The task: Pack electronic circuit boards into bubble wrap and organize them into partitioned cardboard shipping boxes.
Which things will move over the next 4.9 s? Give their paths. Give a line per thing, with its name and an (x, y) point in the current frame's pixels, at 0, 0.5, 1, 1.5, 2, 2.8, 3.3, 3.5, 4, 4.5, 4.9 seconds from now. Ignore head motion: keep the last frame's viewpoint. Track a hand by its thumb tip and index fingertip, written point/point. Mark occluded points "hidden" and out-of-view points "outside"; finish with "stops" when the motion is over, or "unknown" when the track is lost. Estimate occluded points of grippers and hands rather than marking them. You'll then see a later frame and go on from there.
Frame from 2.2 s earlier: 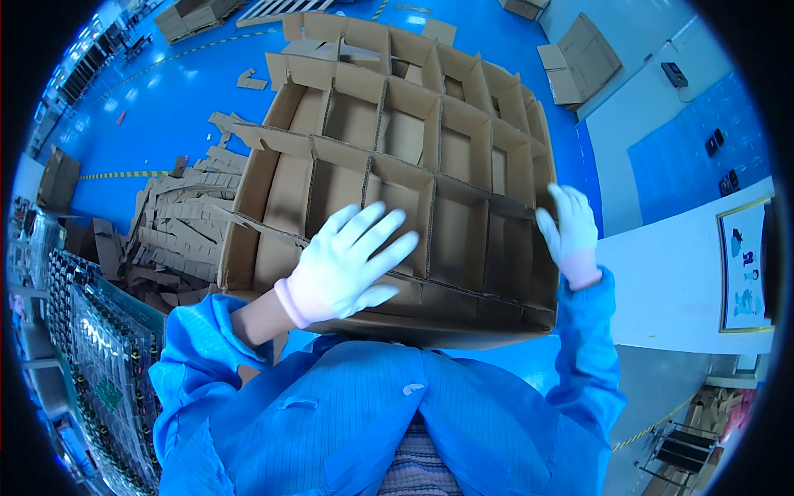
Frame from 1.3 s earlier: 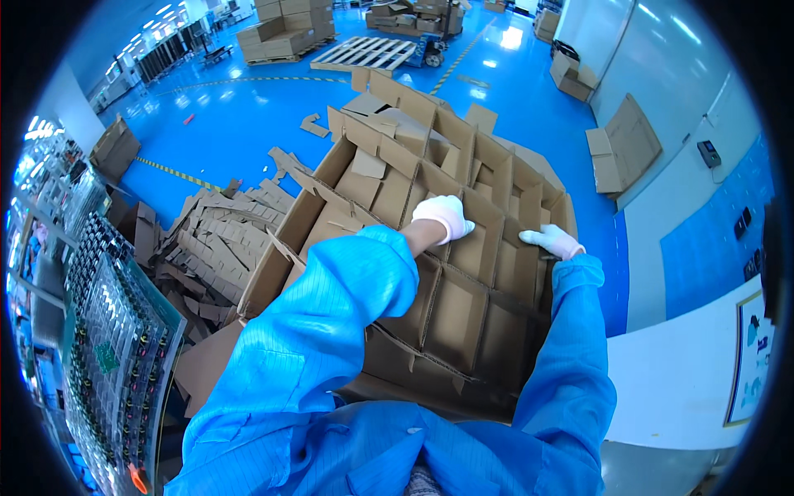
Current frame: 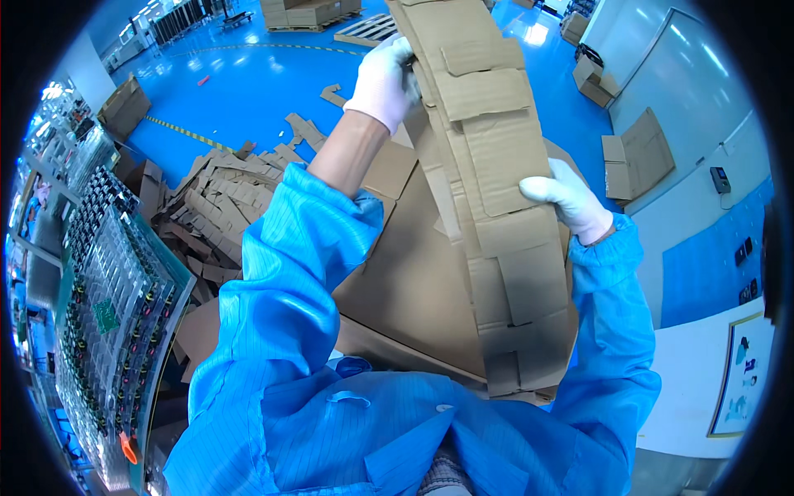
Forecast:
cardboard divider grid: (496, 186) (412, 166) (383, 235) (388, 238) (442, 192) (465, 181) (491, 179) (500, 192) (485, 219) (472, 234) (464, 234)
left hand: (408, 45)/(425, 41) (381, 132)/(385, 132) (352, 191)/(356, 181) (352, 187)/(359, 180) (365, 166)/(373, 163) (317, 99)/(331, 101) outside/(438, 9) (478, 16)/(480, 27) (472, 91)/(477, 98) (448, 97)/(452, 88) (403, 161)/(389, 146)
right hand: (528, 183)/(507, 164) (467, 234)/(482, 218) (421, 254)/(423, 241) (408, 254)/(405, 233) (509, 196)/(504, 185) (590, 155)/(576, 159) (624, 239)/(610, 228) (596, 300)/(584, 288) (539, 351)/(528, 343) (541, 353)/(535, 353) (572, 154)/(581, 160)

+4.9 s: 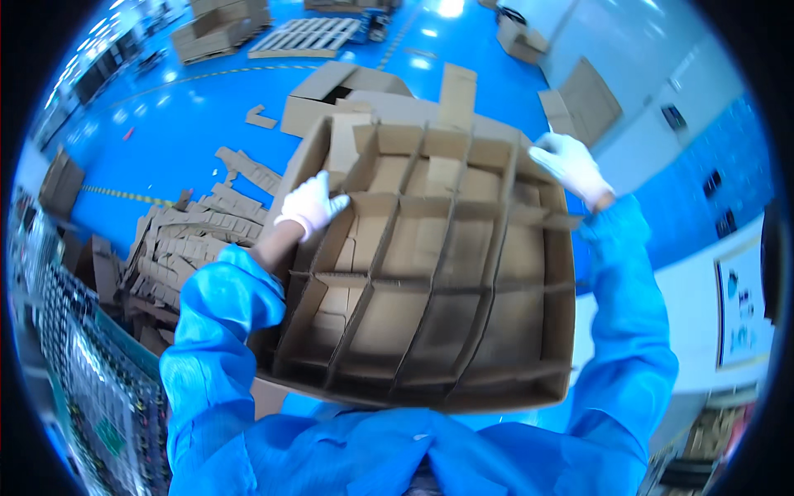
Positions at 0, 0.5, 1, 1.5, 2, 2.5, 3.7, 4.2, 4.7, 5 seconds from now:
cardboard divider grid: (428, 260) (411, 250) (430, 259) (410, 257) (410, 257) (410, 257) (422, 249) (411, 246) (405, 243) (422, 265)
slotted cardboard strip: (448, 143) (451, 119) (594, 42) (602, 130) (623, 205) (667, 297) (639, 287) (672, 296) (676, 337) (686, 376)
slotted cardboard strip: (341, 223) (341, 223) (341, 223) (335, 156) (289, 80) (115, 206) (618, 292) (632, 298) (647, 340) (651, 391)
left hand: (345, 197)/(325, 181) (352, 209)/(348, 202) (355, 211)/(350, 207) (329, 167)/(318, 168) (275, 99)/(267, 94) (156, 46)/(168, 25) (319, 215)/(311, 210) (300, 207)/(294, 192) (464, 198)/(469, 163) (466, 222)/(476, 205)
right hand: (536, 156)/(545, 156) (470, 102)/(477, 101) (593, 54)/(595, 55) (709, 155)/(709, 149) (721, 206)/(727, 189) (663, 308)/(643, 291) (671, 228)/(648, 217) (712, 234)/(692, 222) (711, 286)/(696, 259) (717, 349)/(714, 335)

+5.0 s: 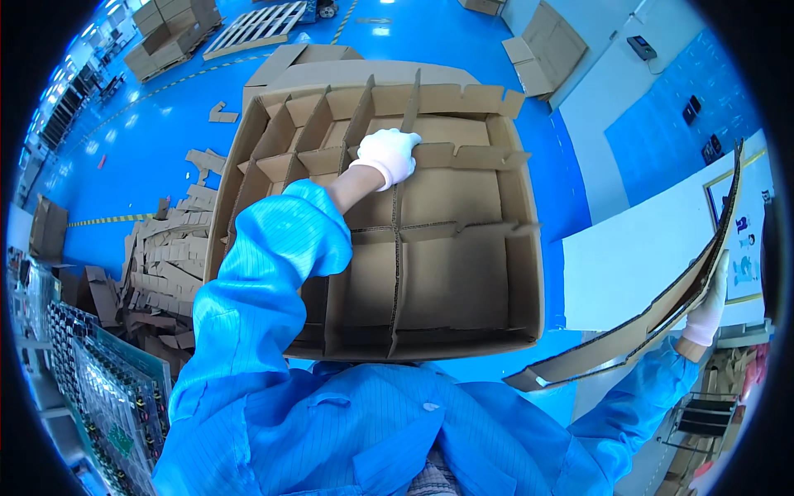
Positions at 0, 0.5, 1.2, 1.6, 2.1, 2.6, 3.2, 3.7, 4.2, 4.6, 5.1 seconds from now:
cardboard divider grid: (372, 211) (375, 216) (355, 206) stops
slotted cardboard strip: (689, 291) (677, 311) (590, 203) (416, 194) (409, 219) (490, 195) (441, 209) (500, 191) (499, 200) (496, 210) (489, 199)
slotted cardboard strip: (651, 316) (641, 333) (524, 224) (409, 226) (312, 210) (288, 217) (263, 183) stops
left hand: (402, 156)/(412, 139) (395, 154)/(393, 147) (543, 195)/(549, 169) (425, 207)/(431, 176) (297, 203)/(310, 198) (253, 193)/(267, 187) (375, 324)/(371, 271) (390, 264)/(384, 222) (292, 318)/(314, 270) (289, 171)/(292, 155) (428, 107)/(427, 106)
right hand: (721, 260)/(714, 246) (715, 269)/(707, 251) (601, 132)/(604, 96) (416, 212)/(442, 150) (413, 217)/(388, 203) (509, 165)/(472, 154) (436, 126)/(459, 132) (477, 96)/(489, 94) (459, 109)/(469, 107) (462, 107)/(475, 108) (461, 111)/(473, 115)

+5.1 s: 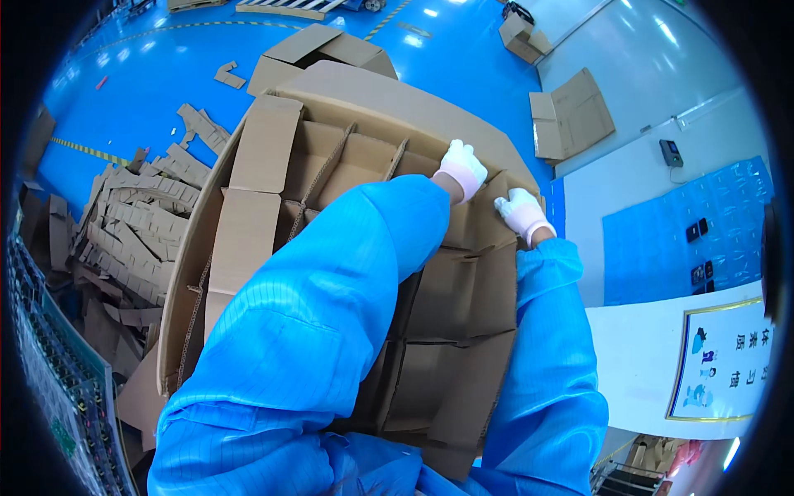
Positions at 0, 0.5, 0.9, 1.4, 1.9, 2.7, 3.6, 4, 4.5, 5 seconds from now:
slotted cardboard strip: (494, 298) (489, 306) (483, 313) (458, 316) (465, 334) (446, 346) (447, 302) stops
left hand: (466, 177)/(464, 174) (475, 189)/(472, 184) (464, 253)/(456, 247) (472, 242)/(474, 233) (426, 337)/(417, 330) (409, 421)/(398, 408) (423, 356)/(439, 324) (407, 351)/(421, 317) (445, 255)/(452, 213) (437, 192)/(437, 161)
right hand: (501, 196)/(509, 202) (509, 210)/(522, 224) (491, 267)/(503, 281) (474, 358)/(497, 370) (469, 377)/(479, 384) (436, 436)/(451, 434) (454, 341)/(479, 326) (458, 288)/(482, 266) (461, 198)/(490, 185) (446, 172)/(469, 156)

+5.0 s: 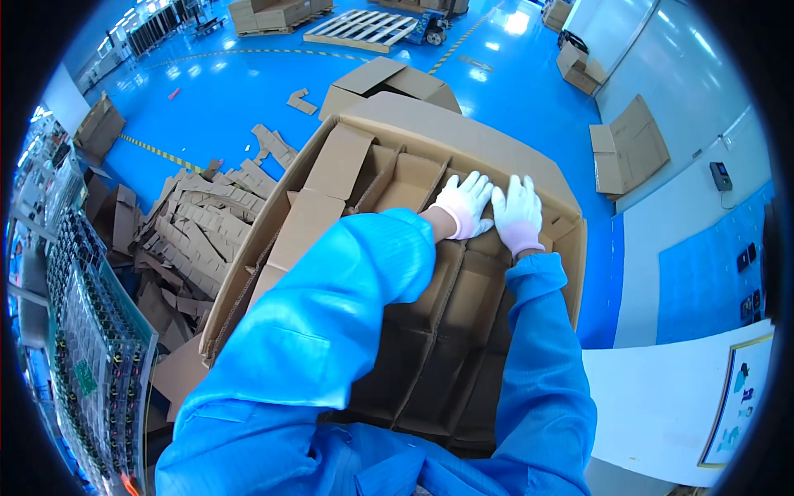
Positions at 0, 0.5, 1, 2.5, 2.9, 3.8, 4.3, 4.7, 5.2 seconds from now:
slotted cardboard strip: (310, 217) (313, 249) (315, 258) (551, 332) (547, 329) (564, 343) (548, 357) (548, 364) (534, 364)
left hand: (483, 212)/(483, 183) (305, 207)/(287, 181) (306, 231)/(296, 207) (546, 220)/(543, 213) (544, 220)/(540, 212) (524, 289)/(518, 279) (532, 291)/(524, 279) (503, 366)/(495, 355) (502, 364)/(495, 355)
right hand: (492, 194)/(514, 179) (415, 189)/(436, 168) (353, 174)/(381, 167) (578, 247)/(586, 257) (567, 239)/(576, 245) (568, 304)/(576, 311) (558, 295)/(568, 315) (553, 373)/(562, 381) (532, 376)/(536, 389)

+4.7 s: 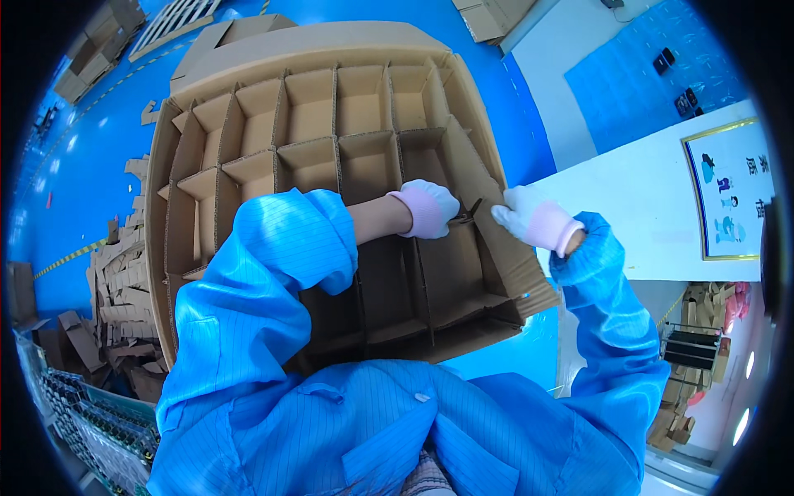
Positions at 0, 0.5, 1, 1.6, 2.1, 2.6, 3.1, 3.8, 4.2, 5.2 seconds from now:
slotted cardboard strip: (484, 198) (471, 207) (475, 210) (472, 218) (405, 163) stops
left hand: (442, 225)/(428, 219) (441, 224)/(429, 219) (454, 211)/(445, 203) (458, 319)/(441, 304) (303, 275)/(293, 248) (200, 298)/(160, 276) (178, 248)/(157, 226) (212, 118)/(190, 101) (128, 295)/(118, 285) (234, 342)/(218, 289)
right hand: (496, 207)/(511, 211) (477, 221)/(490, 232) (471, 231)/(482, 239) (485, 308)/(499, 308) (445, 111)/(464, 109) (421, 55)/(447, 58) (415, 64)/(441, 61) (417, 75)/(442, 63) (453, 138)/(453, 131) (293, 327)/(324, 325)

